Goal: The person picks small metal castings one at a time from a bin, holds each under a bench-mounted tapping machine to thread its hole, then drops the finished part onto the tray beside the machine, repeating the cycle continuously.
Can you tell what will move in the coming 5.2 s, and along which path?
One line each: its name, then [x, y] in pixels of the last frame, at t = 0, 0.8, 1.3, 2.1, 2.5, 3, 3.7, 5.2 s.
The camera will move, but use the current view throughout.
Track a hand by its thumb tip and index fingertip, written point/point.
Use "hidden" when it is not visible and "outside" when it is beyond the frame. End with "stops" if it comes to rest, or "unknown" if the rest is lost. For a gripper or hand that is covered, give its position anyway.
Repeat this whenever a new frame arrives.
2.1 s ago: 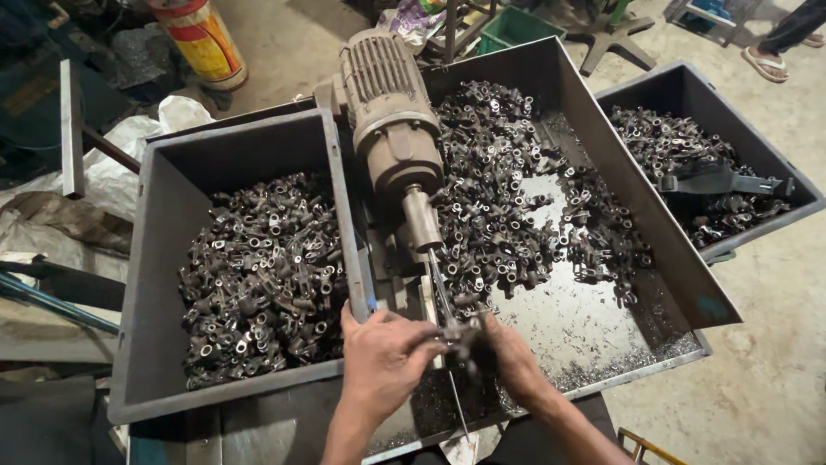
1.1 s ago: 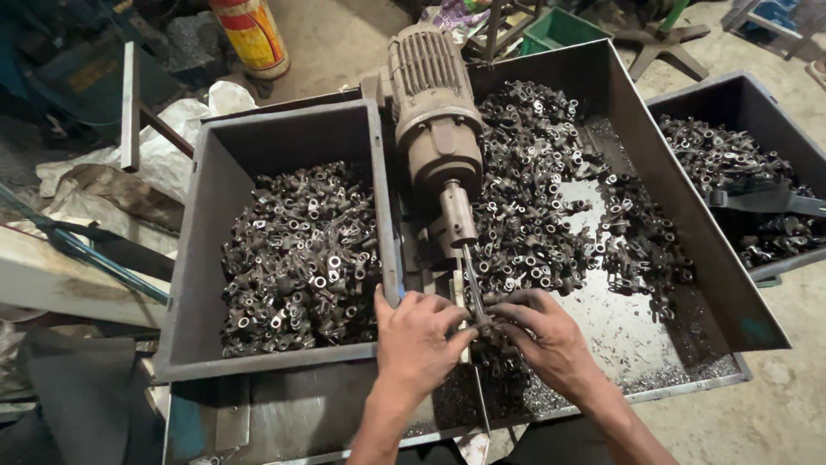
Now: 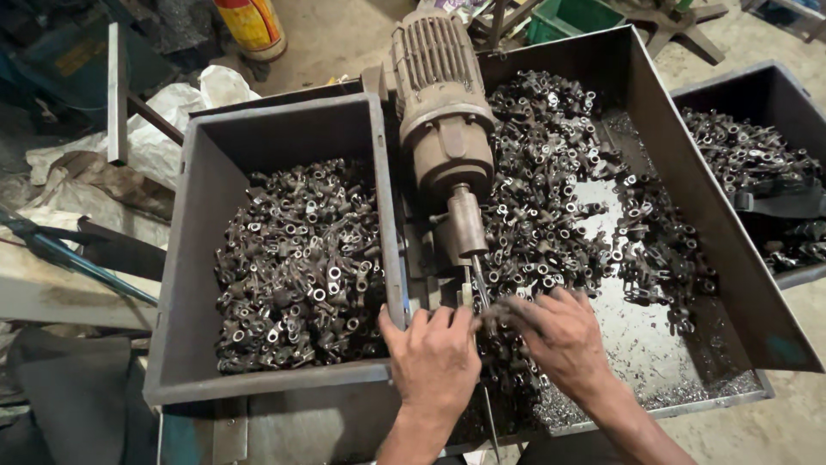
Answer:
small dark metal casting: hidden hidden [540, 383] [524, 343] [490, 324] [486, 317] [480, 307] hidden
left hand: [468, 326]/[465, 316] [468, 322]/[461, 317] [399, 287]/[396, 268] [484, 331]/[473, 319] [477, 335]/[473, 329] [473, 324]/[468, 321] [466, 314]/[464, 302] [470, 321]/[466, 315]
right hand: [510, 320]/[505, 297] [505, 313]/[499, 296] [528, 389]/[546, 374] [552, 355]/[553, 341] [513, 326]/[502, 301] [505, 321]/[502, 295] [505, 305]/[495, 283] [501, 292]/[491, 311]

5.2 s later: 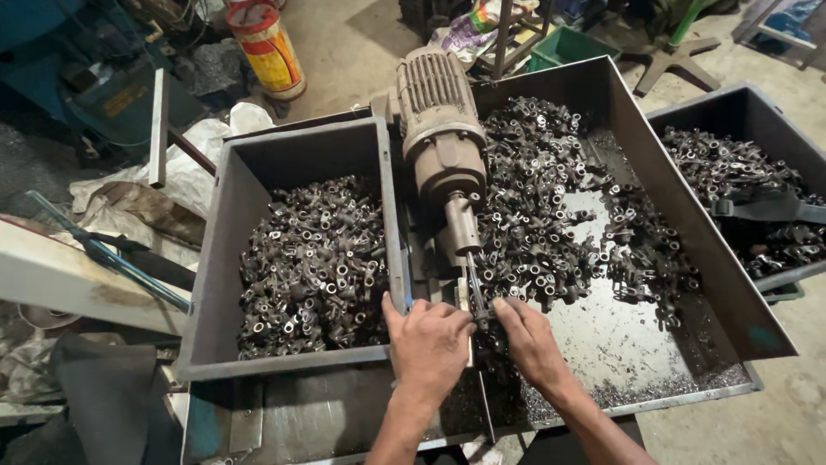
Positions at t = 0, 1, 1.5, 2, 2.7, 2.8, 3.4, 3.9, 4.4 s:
small dark metal casting: [483, 318] [477, 312] [477, 305] [364, 271] hidden hidden hidden hidden hidden
small dark metal casting: hidden hidden hidden [534, 375] [490, 326] [488, 325] [479, 313] [480, 313] [486, 335]
left hand: [470, 327]/[466, 322] [462, 324]/[463, 324] [468, 319]/[464, 319] [394, 286]/[394, 277] [478, 344]/[469, 333] [476, 339]/[469, 333] [468, 328]/[465, 322] [471, 319]/[466, 313] [471, 338]/[465, 335]
right hand: [499, 301]/[491, 321] [488, 288]/[468, 317] [487, 286]/[477, 321] [519, 377]/[535, 378] [508, 306]/[491, 318] [505, 303]/[490, 321] [486, 292]/[482, 331] [486, 284]/[468, 307] [505, 330]/[495, 350]

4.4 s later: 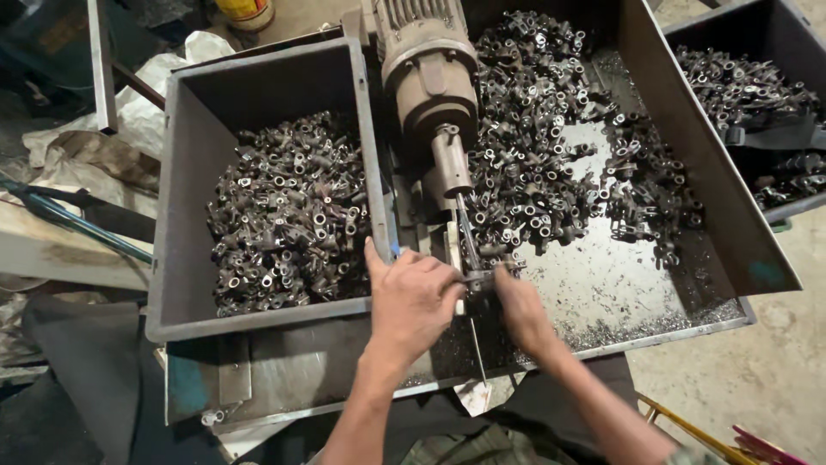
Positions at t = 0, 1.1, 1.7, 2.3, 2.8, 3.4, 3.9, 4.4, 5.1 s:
small dark metal casting: hidden hidden [502, 288] [482, 278] [476, 274] [471, 247] [482, 283] [372, 228] hidden
left hand: [460, 282]/[453, 279] [407, 240]/[403, 227] [481, 305]/[451, 236] [472, 298]/[451, 244] [463, 283]/[447, 241] [461, 262]/[454, 244] [463, 291]/[460, 280] [395, 233]/[383, 208] [472, 298]/[454, 245]
right hand: [494, 272]/[484, 292] [523, 294]/[516, 267] [523, 271]/[517, 272] [503, 265]/[497, 265] [496, 264]/[498, 271] [489, 227]/[468, 248] [507, 266]/[492, 293] [512, 305]/[502, 283] [509, 271]/[501, 260]

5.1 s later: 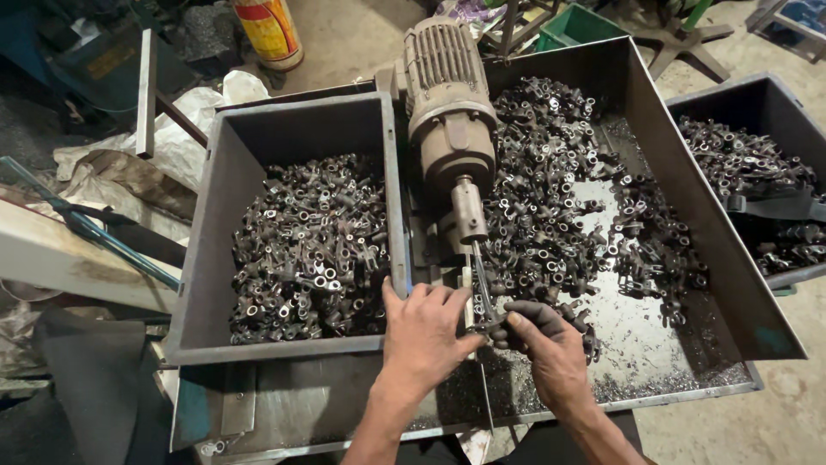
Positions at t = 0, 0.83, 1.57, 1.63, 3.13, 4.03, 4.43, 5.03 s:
small dark metal casting: [493, 328] [486, 308] [483, 290] [482, 290] hidden hidden hidden hidden
left hand: [481, 342]/[465, 288] [475, 318]/[460, 293] [474, 309]/[469, 282] [474, 311]/[469, 284] [476, 324]/[458, 299] [473, 310]/[467, 289] [470, 313]/[468, 302] [476, 338]/[472, 330]
right hand: [517, 318]/[510, 306] [507, 301]/[503, 292] [502, 281]/[496, 279] [503, 281]/[497, 280] [509, 313]/[505, 295] [504, 283]/[484, 286] [503, 286]/[496, 303] [519, 321]/[505, 303]

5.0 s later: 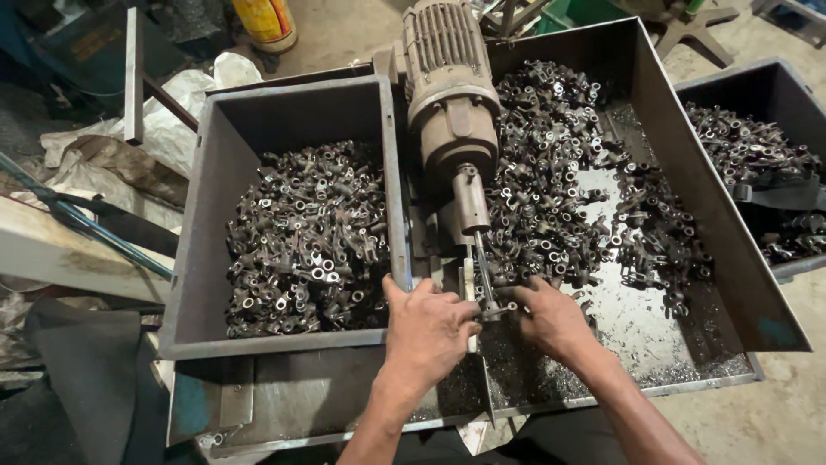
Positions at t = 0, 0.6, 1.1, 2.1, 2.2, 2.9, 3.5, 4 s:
small dark metal casting: hidden [513, 319] [483, 307] [485, 289] [483, 288] hidden hidden hidden
small dark metal casting: hidden hidden hidden hidden hidden hidden [571, 338] [483, 314]
left hand: [475, 327]/[471, 320] [434, 277]/[422, 247] [479, 325]/[465, 282] [469, 301]/[467, 286] [468, 301]/[467, 286] [397, 272]/[399, 261] [482, 322]/[458, 278] [480, 333]/[460, 288]
right hand: [518, 310]/[504, 292] [531, 322]/[526, 315] [510, 309]/[510, 295] [503, 287]/[506, 275] [501, 286]/[505, 274] [598, 340]/[574, 315] [589, 350]/[585, 334] [512, 316]/[508, 305]

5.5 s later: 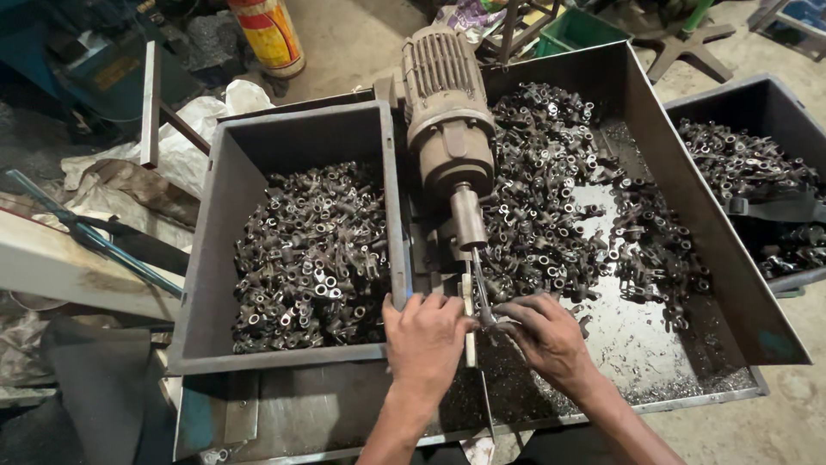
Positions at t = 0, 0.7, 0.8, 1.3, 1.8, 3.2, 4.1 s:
small dark metal casting: hidden hidden hidden hidden hidden [484, 325] [478, 304]
left hand: [473, 321]/[458, 312] [464, 317]/[464, 296] [462, 319]/[464, 296] [457, 337]/[454, 321] [386, 285]/[392, 271] [478, 334]/[461, 299] [466, 318]/[464, 299]
right hand: [505, 328]/[501, 307] [504, 316]/[496, 292] [502, 315]/[494, 290] [497, 344]/[493, 324] [574, 338]/[578, 310] [508, 325]/[508, 322] [500, 305]/[498, 300]

